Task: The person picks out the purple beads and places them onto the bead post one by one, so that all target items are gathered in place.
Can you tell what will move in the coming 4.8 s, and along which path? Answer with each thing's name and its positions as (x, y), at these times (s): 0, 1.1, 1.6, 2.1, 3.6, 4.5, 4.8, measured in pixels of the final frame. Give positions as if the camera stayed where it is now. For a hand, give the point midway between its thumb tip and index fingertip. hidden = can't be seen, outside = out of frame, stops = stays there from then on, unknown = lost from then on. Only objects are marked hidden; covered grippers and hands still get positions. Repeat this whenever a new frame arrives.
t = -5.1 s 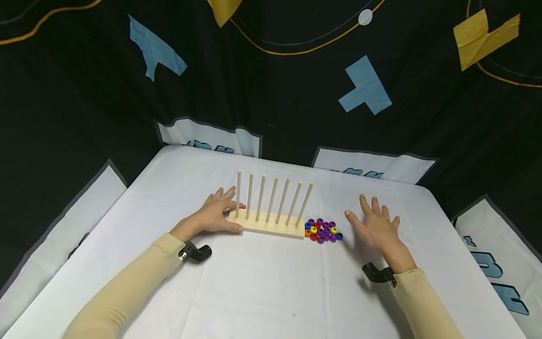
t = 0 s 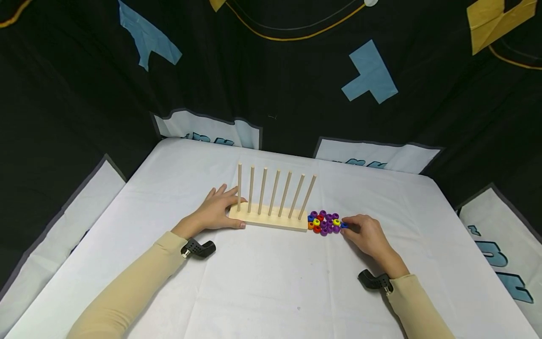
purple bead: (336, 230) (336, 229) (337, 229) (337, 229) (341, 215) (340, 176) (334, 173)
right hand: (335, 225) (332, 228) (329, 229) (330, 229) (334, 214) (334, 176) (327, 173)

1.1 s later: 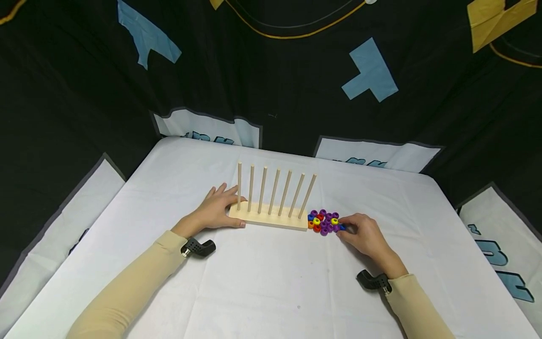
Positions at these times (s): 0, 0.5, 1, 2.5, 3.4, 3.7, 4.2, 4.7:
purple bead: (336, 228) (337, 228) (337, 228) (341, 214) (340, 175) (334, 171) (323, 171) (318, 171)
right hand: (332, 226) (329, 228) (330, 228) (334, 213) (334, 175) (327, 172) (317, 171) (312, 172)

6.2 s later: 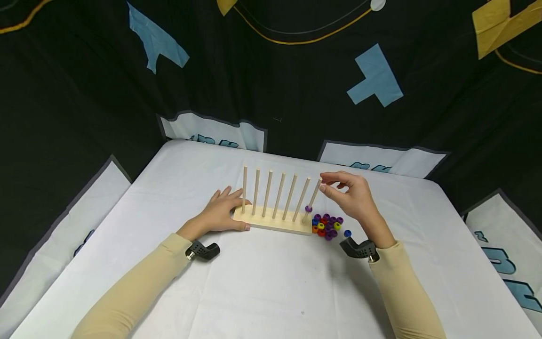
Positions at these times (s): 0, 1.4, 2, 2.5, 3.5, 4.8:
right hand: (314, 182) (335, 195) (343, 198) (343, 201) (332, 214) (332, 220)

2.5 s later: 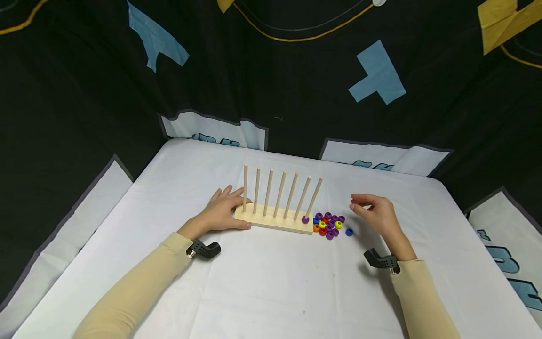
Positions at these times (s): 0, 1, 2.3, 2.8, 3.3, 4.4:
purple bead: (341, 219) (341, 219) (341, 218) (341, 218) (341, 216) (347, 203)
right hand: (344, 200) (334, 213) (333, 219) (333, 218) (334, 216) (339, 202)

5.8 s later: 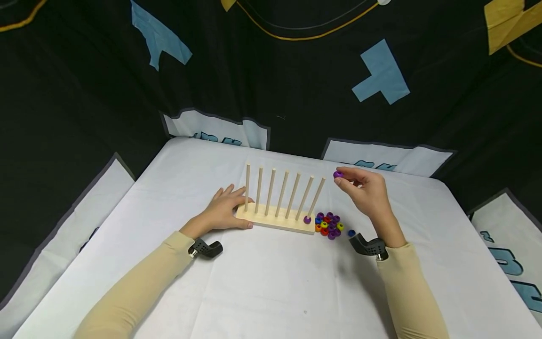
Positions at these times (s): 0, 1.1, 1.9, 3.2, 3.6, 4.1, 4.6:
purple bead: (337, 175) (326, 173) (325, 174) (323, 180) (308, 217) stops
right hand: (330, 174) (319, 172) (317, 174) (316, 181) (316, 181) (317, 183) (319, 185)

